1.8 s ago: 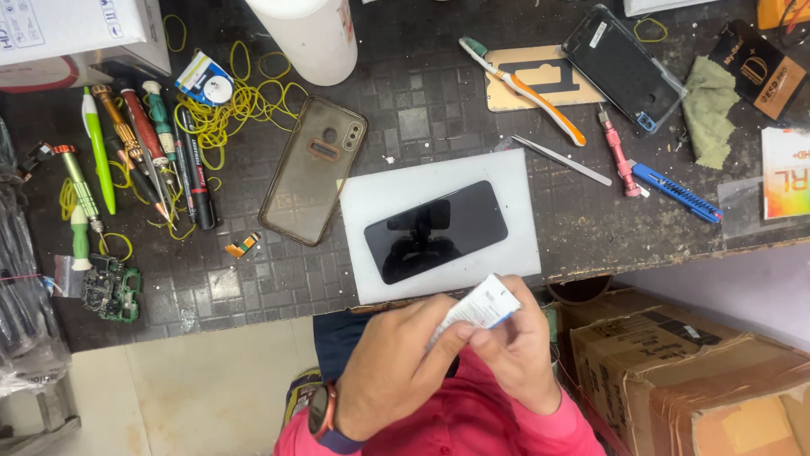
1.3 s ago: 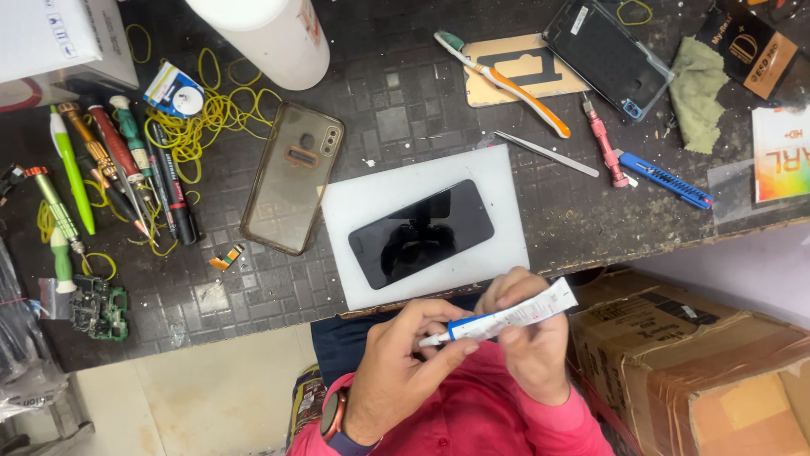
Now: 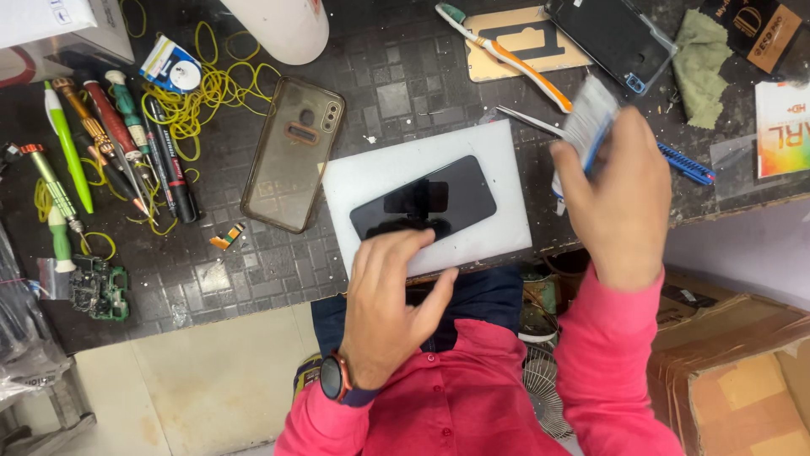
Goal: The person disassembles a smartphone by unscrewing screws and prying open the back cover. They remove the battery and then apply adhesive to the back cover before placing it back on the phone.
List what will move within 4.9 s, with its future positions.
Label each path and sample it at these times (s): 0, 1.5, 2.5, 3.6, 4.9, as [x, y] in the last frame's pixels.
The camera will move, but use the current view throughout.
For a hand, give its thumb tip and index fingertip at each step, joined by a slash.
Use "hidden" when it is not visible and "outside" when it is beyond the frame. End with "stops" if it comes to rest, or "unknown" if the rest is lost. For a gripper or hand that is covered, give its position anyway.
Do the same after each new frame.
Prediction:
white and blue glue tube: [585, 130] [537, 123] stops
black smartphone: [424, 205] [430, 210] [429, 210] [436, 219] [448, 213]
orange and white toothbrush: [505, 57] [505, 57] [505, 57] [496, 47] [543, 246]
small white glue cap: [561, 208] [591, 167] stops
left hand: [448, 271]/[423, 231] [452, 243]/[436, 162] [452, 243]/[433, 157] [446, 247]/[445, 181] [450, 250]/[451, 177]
right hand: [561, 145]/[597, 137] [475, 184]/[488, 192] [480, 185]/[491, 191] [501, 53]/[512, 42] [534, 269]/[520, 220]

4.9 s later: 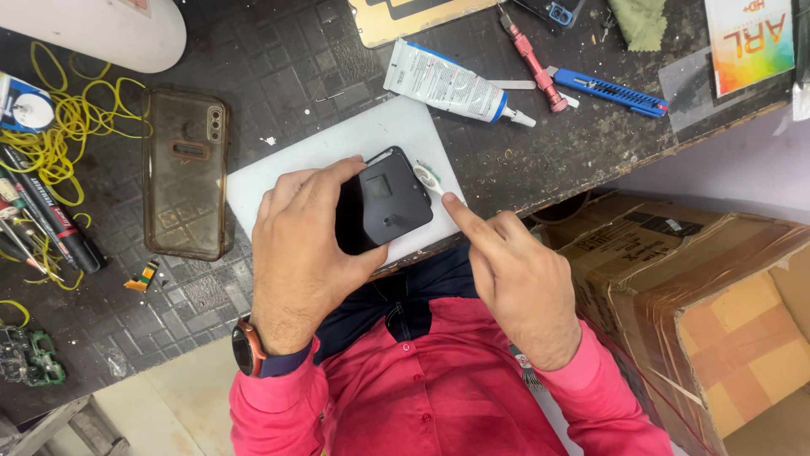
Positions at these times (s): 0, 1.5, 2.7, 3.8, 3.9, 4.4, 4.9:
white and blue glue tube: [449, 85] [449, 85] [449, 85] [449, 85] [449, 85] [462, 85] [541, 135]
black smartphone: [361, 209] [360, 208] [360, 211] [358, 190] [353, 187] [347, 186] [346, 192]
orange and white toothbrush: [473, 223] [444, 279] [492, 255] [562, 46] stops
small white glue cap: [523, 119] [523, 119] [523, 119] hidden hidden [545, 127] [673, 100]
left hand: [380, 243]/[359, 165] [380, 243]/[354, 161] [387, 245]/[354, 163] [382, 217]/[336, 147] [380, 212]/[327, 144] [385, 211]/[320, 119] [351, 133]/[338, 133]
right hand: [476, 244]/[448, 197] [452, 284]/[429, 238] [494, 269]/[485, 228] [466, 132]/[483, 88] [465, 135]/[481, 89] [482, 115]/[524, 90] [596, 136]/[622, 96]

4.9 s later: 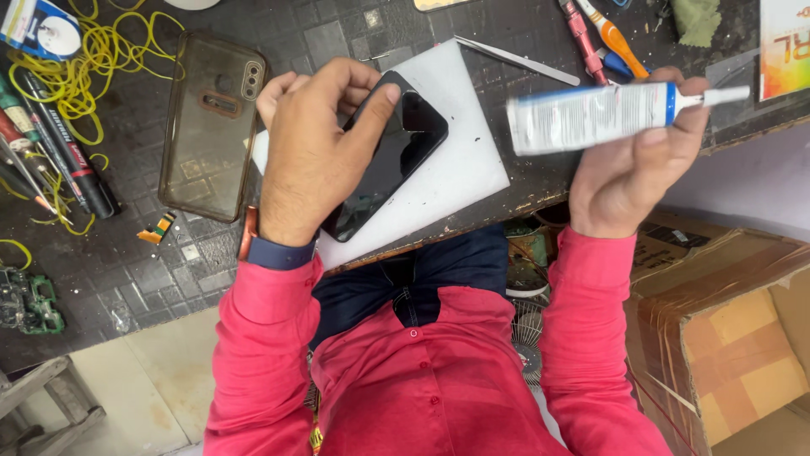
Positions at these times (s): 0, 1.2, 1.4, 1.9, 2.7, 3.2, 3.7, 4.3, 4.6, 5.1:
white and blue glue tube: [597, 114] [591, 127] [600, 113] [667, 128] [572, 201] [466, 190] [482, 186] [486, 194] [460, 202] [434, 210]
black smartphone: [382, 157] [375, 154] [377, 154] [377, 154] [370, 156] [366, 155] [360, 159] [368, 156] [362, 159] [370, 161]
small white glue cap: [729, 95] [560, 94] [534, 97] stops
left hand: [396, 94]/[380, 94] [364, 78]/[377, 77] [366, 79]/[377, 77] [363, 81]/[376, 76] [367, 87]/[368, 79] [363, 92]/[365, 78] [363, 96]/[358, 83] [361, 82]/[363, 82] [353, 83]/[356, 83] [354, 79]/[364, 79]
right hand: [649, 123]/[680, 85] [558, 97]/[574, 112] [563, 96]/[588, 102] [730, 147]/[761, 103] [591, 235]/[587, 193] [457, 204]/[493, 177] [523, 190]/[508, 168] [532, 191]/[500, 167] [501, 190]/[482, 178] [475, 202]/[468, 183]

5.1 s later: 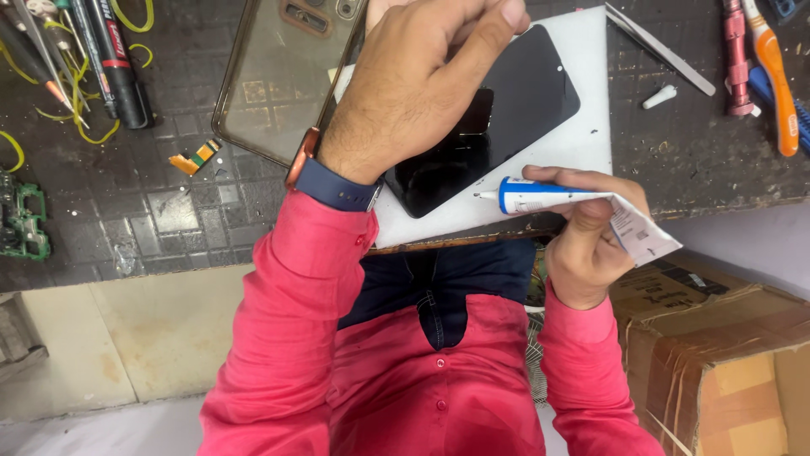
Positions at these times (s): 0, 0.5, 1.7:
white and blue glue tube: [580, 203] [564, 209] [558, 210]
left hand: [509, 11]/[512, 17] [495, 11]/[512, 14] [511, 16]/[487, 38]
right hand: [597, 202]/[577, 176] [575, 207]/[561, 187] [576, 213]/[564, 187]

